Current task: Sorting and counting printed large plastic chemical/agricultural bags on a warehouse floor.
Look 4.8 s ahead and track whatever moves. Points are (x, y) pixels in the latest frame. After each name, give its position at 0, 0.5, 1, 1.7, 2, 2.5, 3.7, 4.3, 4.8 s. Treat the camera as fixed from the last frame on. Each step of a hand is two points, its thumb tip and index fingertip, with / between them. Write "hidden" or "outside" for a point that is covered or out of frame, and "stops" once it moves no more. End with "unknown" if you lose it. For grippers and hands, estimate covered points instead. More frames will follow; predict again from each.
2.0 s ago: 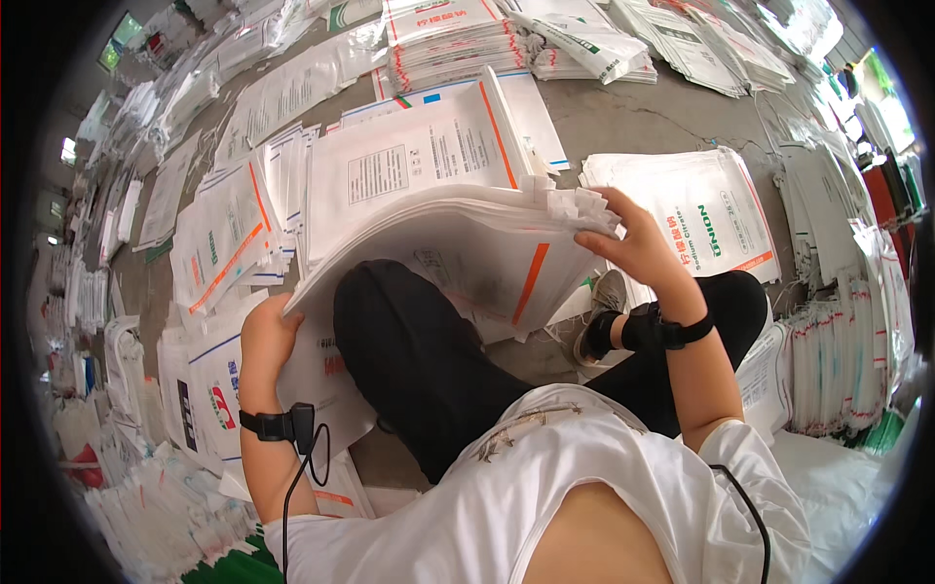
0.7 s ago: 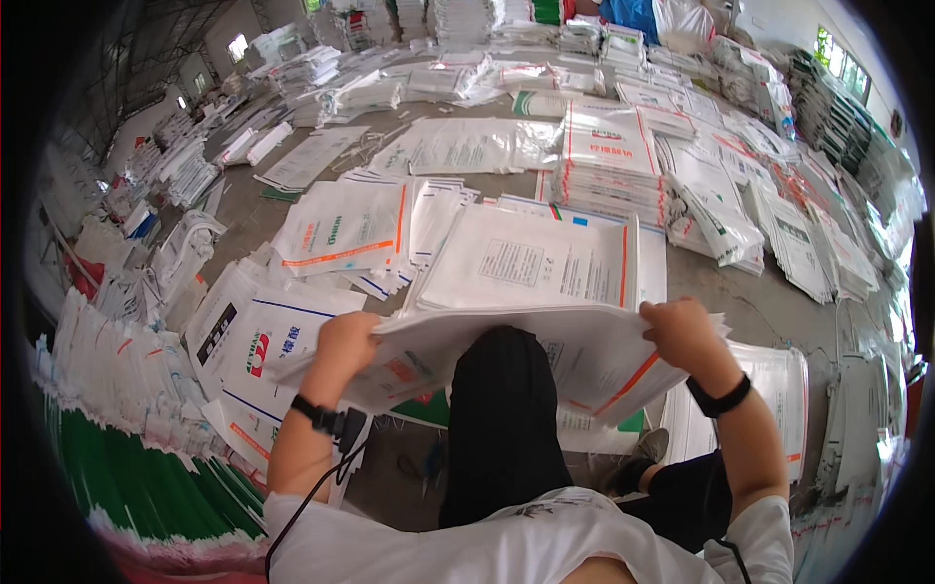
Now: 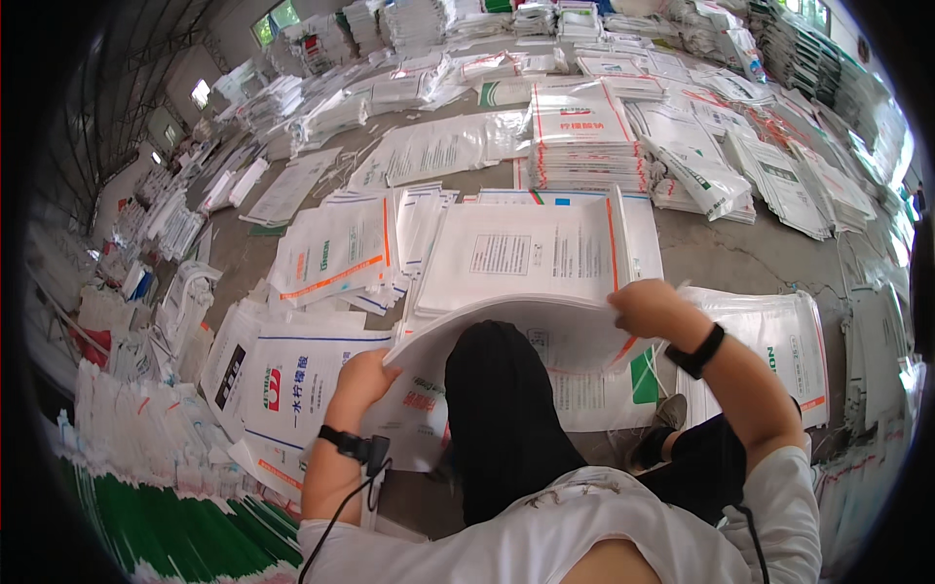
bundle of white Union bags with orange stripes: (511, 318) (537, 323) (576, 330) (627, 334) (638, 335) (638, 337) (641, 342) stops
left hand: (394, 366)/(385, 357) (390, 376)/(381, 361) (403, 348)/(399, 317) (626, 338)/(627, 309) (624, 334)/(619, 314) (650, 333)/(646, 311) (656, 309)/(631, 313) (656, 315)/(628, 319) (637, 344)/(642, 321)
right hand: (629, 322)/(624, 306) (636, 321)/(634, 309) (640, 333)/(640, 318) (673, 337)/(670, 317) (684, 351)/(697, 337) (663, 361)/(682, 334) (668, 356)/(680, 344) (668, 371)/(679, 355) (675, 364)/(689, 345)

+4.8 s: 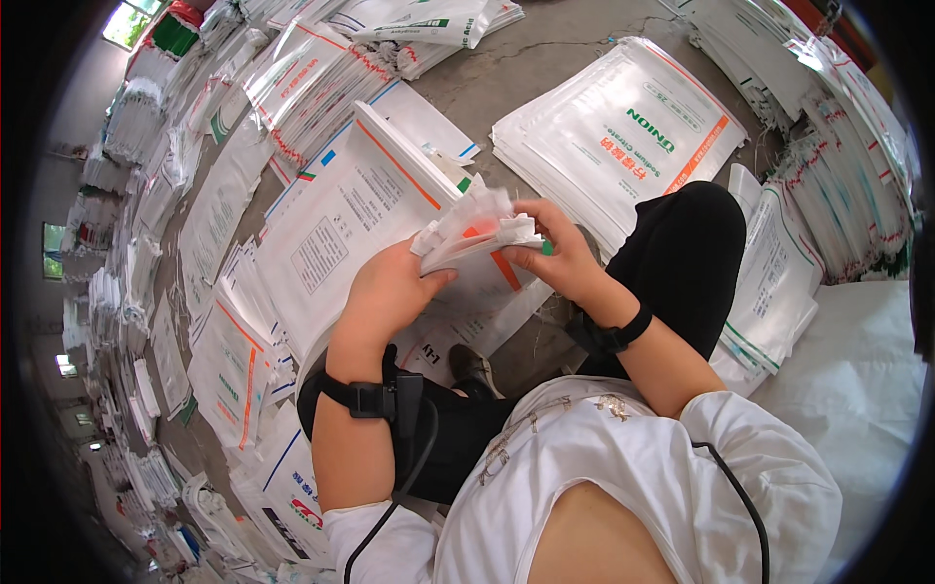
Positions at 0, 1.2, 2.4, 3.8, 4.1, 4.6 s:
left hand: (449, 277)/(438, 244) (453, 281)/(439, 246) (452, 284)/(440, 239) (449, 252)/(450, 223) (456, 253)/(455, 231) (463, 254)/(462, 221)
right hand: (512, 254)/(512, 220) (496, 238)/(494, 223) (513, 238)/(503, 238) (521, 231)/(517, 180) (478, 286)/(470, 200) (476, 276)/(465, 221)

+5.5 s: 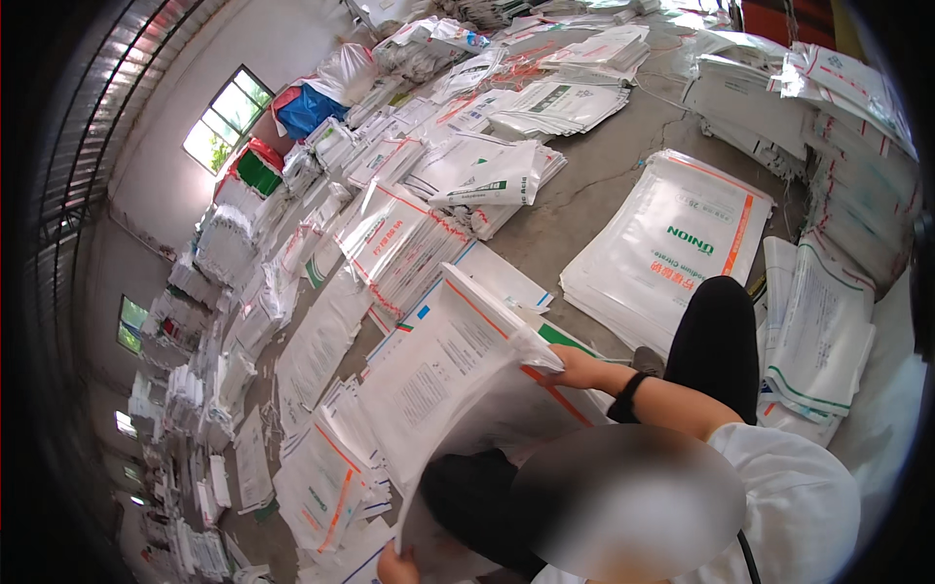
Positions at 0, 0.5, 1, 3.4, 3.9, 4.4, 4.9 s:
bundle of white Union bags with orange stripes: (475, 416) (473, 419) (474, 426) (528, 384) (498, 413) (473, 440) (470, 427)
left hand: (410, 549)/(392, 548) (409, 544)/(392, 542) (388, 541)/(374, 536) (535, 375)/(519, 365) (443, 437)/(439, 422) (412, 552)/(399, 549) (396, 532)/(385, 528)
right hand: (542, 386)/(534, 363) (543, 384)/(535, 361) (549, 397)/(542, 376) (549, 395)/(541, 365) (544, 381)/(538, 354) (551, 376)/(542, 355) (569, 385)/(559, 368)

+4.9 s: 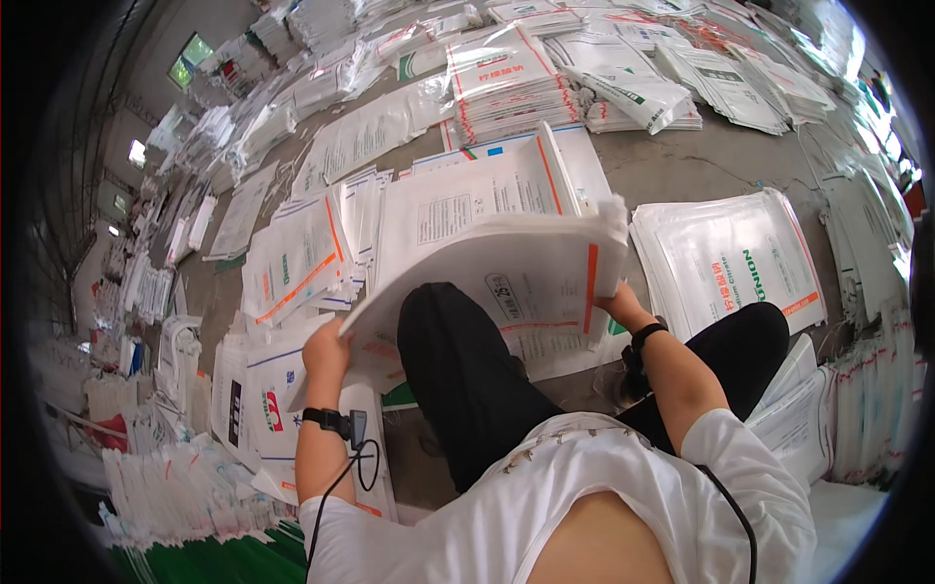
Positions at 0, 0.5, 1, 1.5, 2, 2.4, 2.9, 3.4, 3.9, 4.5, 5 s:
bundle of white Union bags with orange stripes: (489, 270) (442, 195) (463, 211) (467, 216) (459, 208) (473, 208) (480, 216) (484, 209) stops
left hand: (350, 331)/(342, 321) (333, 187)/(329, 173) (424, 204)/(421, 190) (473, 283)/(470, 272) (450, 267)/(467, 271) (434, 271)/(429, 267) (448, 281)/(450, 282) (451, 283)/(454, 284) (453, 276)/(458, 276) (455, 282)/(454, 283) (422, 315)/(432, 318)
right hand: (593, 298)/(594, 277) (552, 177)/(560, 176) (542, 185)/(554, 188) (549, 222)/(565, 214) (530, 181)/(528, 189) (556, 210)/(568, 201) (571, 215)/(585, 208) (572, 216)/(582, 209) (562, 216)/(582, 209) (561, 217)/(585, 212) (681, 175)/(685, 166)

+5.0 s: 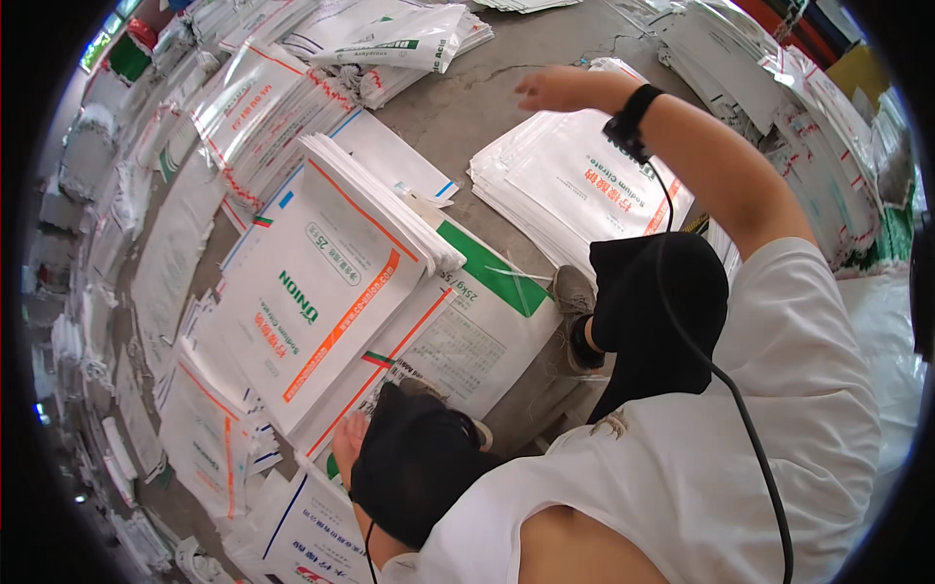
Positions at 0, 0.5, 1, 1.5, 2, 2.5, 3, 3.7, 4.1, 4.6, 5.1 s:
bundle of white Union bags with orange stripes: (584, 168) (584, 168) (584, 168) (584, 168) (584, 168) (584, 168) (584, 168) (584, 168) (607, 172) stops
left hand: (340, 425)/(349, 416) (437, 509)/(442, 503) (361, 509)/(359, 495) (133, 437)/(129, 381) (238, 249)/(237, 223) (266, 280)/(264, 254) (264, 271)/(265, 241) (280, 276)/(279, 251) (295, 268)/(290, 249) (299, 269)/(297, 249) (289, 275)/(285, 255)
right hand: (516, 113)/(512, 97) (661, 66)/(642, 48) (654, 250)/(641, 240) (631, 287)/(635, 278) (635, 278)/(636, 283) (623, 351)/(624, 356) (656, 386)/(655, 385) (639, 282)/(644, 283) (636, 262)/(635, 270) (648, 205)/(641, 201) (655, 237)/(649, 234)

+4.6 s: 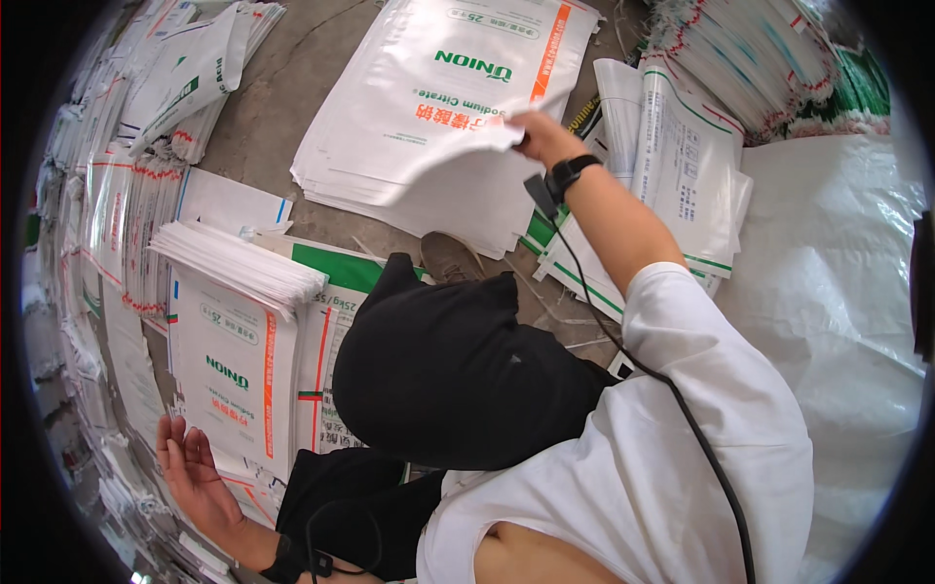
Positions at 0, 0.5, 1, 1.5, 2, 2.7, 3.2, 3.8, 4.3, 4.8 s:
bundle of white Union bags with orange stripes: (456, 80) (449, 86) (453, 94) (439, 42) (417, 114) (361, 144) (333, 168) (324, 170) (318, 174) (233, 174)
left hand: (170, 446)/(164, 420) (170, 452)/(163, 426) (175, 445)/(170, 421) (240, 378)/(247, 359) (291, 201)/(323, 189) (217, 220)/(211, 197) (199, 250)/(194, 231) (215, 226)/(216, 212) (217, 224)/(216, 208) (92, 335)/(88, 315)
right hand: (506, 117)/(498, 113) (531, 150)/(527, 145) (524, 178)/(530, 175) (509, 40)/(497, 36) (419, 201)/(410, 191) (485, 185)/(479, 191) (455, 109)/(481, 112) (429, 129)/(451, 110) (423, 124)/(432, 110) (393, 75)/(396, 55)

